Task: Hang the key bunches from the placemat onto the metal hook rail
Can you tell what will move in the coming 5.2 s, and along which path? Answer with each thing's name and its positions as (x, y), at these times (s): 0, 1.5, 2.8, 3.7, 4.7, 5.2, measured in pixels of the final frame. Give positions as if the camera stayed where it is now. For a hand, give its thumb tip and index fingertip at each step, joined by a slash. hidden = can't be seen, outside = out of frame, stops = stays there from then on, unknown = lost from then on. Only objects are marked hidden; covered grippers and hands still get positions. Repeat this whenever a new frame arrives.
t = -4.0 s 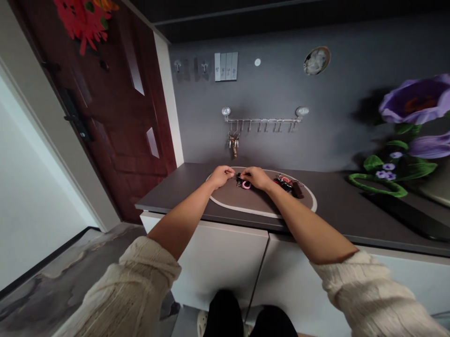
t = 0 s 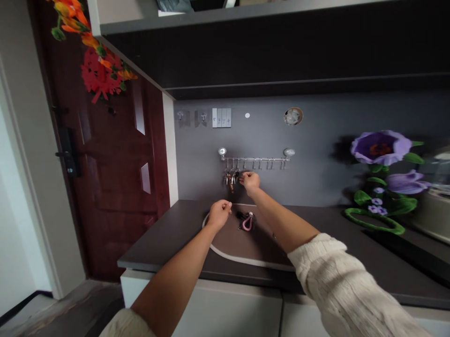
key bunch with large black head: (240, 215) (239, 214) (239, 210) (240, 208) (241, 206) (241, 204)
left hand: (231, 203)/(232, 208) (234, 206)/(236, 206) (235, 203)/(238, 200) (235, 202)/(237, 199) stops

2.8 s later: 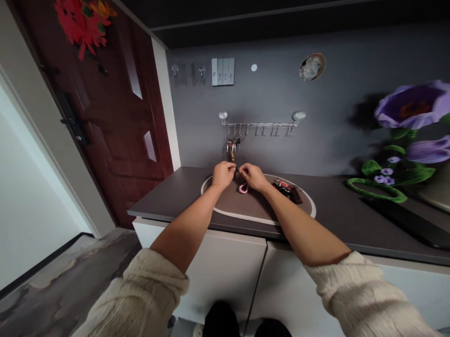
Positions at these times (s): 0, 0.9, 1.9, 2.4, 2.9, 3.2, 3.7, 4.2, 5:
right hand: (241, 171)/(239, 174) (241, 168)/(239, 170) (239, 169)/(239, 170) (241, 165)/(240, 166) (245, 165)/(245, 163) (245, 163)/(246, 163) (241, 163)/(241, 164) (242, 164)/(243, 166) (245, 162)/(245, 166)

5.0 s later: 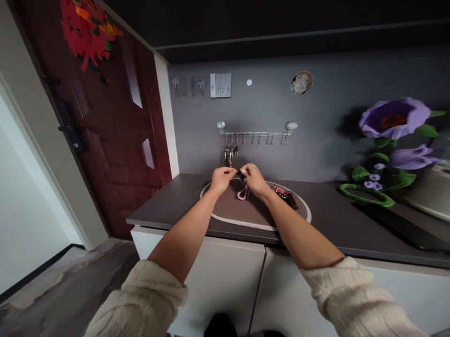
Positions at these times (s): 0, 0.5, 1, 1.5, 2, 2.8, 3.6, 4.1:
key bunch with large black head: (240, 174) (235, 169) (238, 171) (237, 172) (238, 170) (238, 169) (236, 169) (245, 151)
left hand: (236, 171)/(238, 171) (231, 167)/(231, 166) (235, 175)/(235, 172) (227, 169)/(230, 168) (230, 170)/(232, 167) (233, 170)/(235, 170) (234, 168)/(235, 167) (234, 174)/(236, 174)
right hand: (242, 170)/(242, 173) (237, 172)/(241, 167) (242, 167)/(243, 166) (245, 168)/(244, 171) (245, 168)/(244, 170) (243, 166)/(243, 166) (239, 165)/(240, 167) (247, 146)/(247, 147)

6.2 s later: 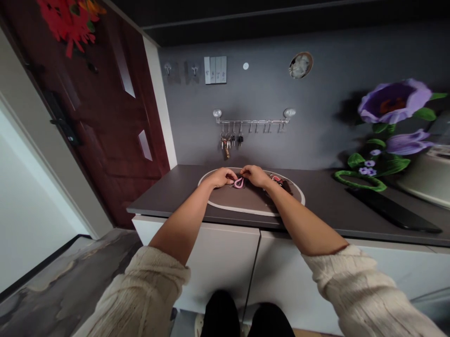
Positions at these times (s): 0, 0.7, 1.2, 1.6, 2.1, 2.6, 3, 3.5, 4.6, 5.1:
slim silver key bunch: (232, 183) (233, 179) (234, 174) (235, 170) (239, 168) (244, 163) (251, 140) stops
left hand: (234, 183)/(238, 182) (233, 177)/(234, 177) (233, 169)/(233, 169) (233, 165)/(233, 164) (236, 164)/(235, 161) (235, 164)/(235, 165) (237, 168)/(238, 169) (237, 169)/(239, 170) (236, 170)/(239, 170) (233, 169)/(235, 170)
right hand: (244, 175)/(240, 175) (244, 175)/(239, 176) (240, 173)/(238, 174) (238, 167)/(237, 166) (240, 163)/(239, 164) (246, 156)/(246, 158) (254, 136)/(255, 137) (253, 135)/(254, 133) (248, 157)/(249, 155) (242, 175)/(244, 177)

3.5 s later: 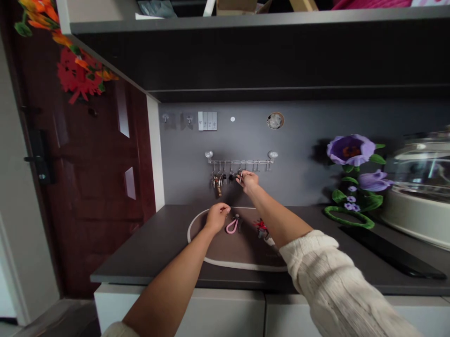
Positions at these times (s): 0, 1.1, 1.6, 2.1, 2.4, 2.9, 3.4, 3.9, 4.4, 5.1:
keys with pink loop strap: (232, 226) (232, 226) (232, 226) (235, 226) (239, 228) (236, 228) (230, 224) (236, 221) (236, 213) (244, 200)
left hand: (229, 209)/(231, 211) (228, 210)/(231, 211) (225, 209)/(227, 210) (223, 208)/(225, 209) (224, 208)/(225, 209) (229, 212)/(231, 211) (230, 213)/(232, 214) (227, 203)/(228, 206) (229, 200)/(228, 201) (229, 204)/(229, 206)
right hand: (242, 173)/(243, 172) (239, 196)/(240, 194) (234, 215)/(237, 217) (234, 217)/(237, 218) (235, 217)/(239, 220) (237, 216)/(239, 218) (234, 213)/(235, 214) (235, 209)/(234, 207) (234, 203)/(234, 204) (243, 190)/(244, 192)

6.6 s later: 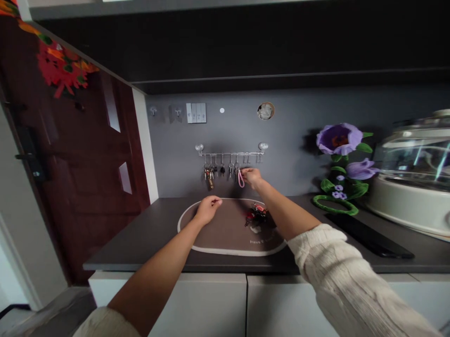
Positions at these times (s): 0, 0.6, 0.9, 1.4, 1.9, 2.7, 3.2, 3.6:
keys with red tag: (251, 216) (251, 216) (251, 216) (251, 216) (246, 214) (240, 207) (239, 200) (239, 199)
left hand: (222, 202)/(223, 203) (238, 203)/(239, 203) (245, 206)/(246, 206) (247, 215)/(250, 215) (242, 209)/(243, 211) (236, 195)/(235, 196) (233, 191)/(231, 190) (232, 189)/(231, 189)
right hand: (242, 172)/(241, 172) (252, 188)/(251, 188) (254, 194)/(252, 195) (254, 195)/(252, 196) (253, 196)/(252, 198) (249, 197)/(248, 197) (245, 203)/(244, 202) (246, 202)/(245, 201)

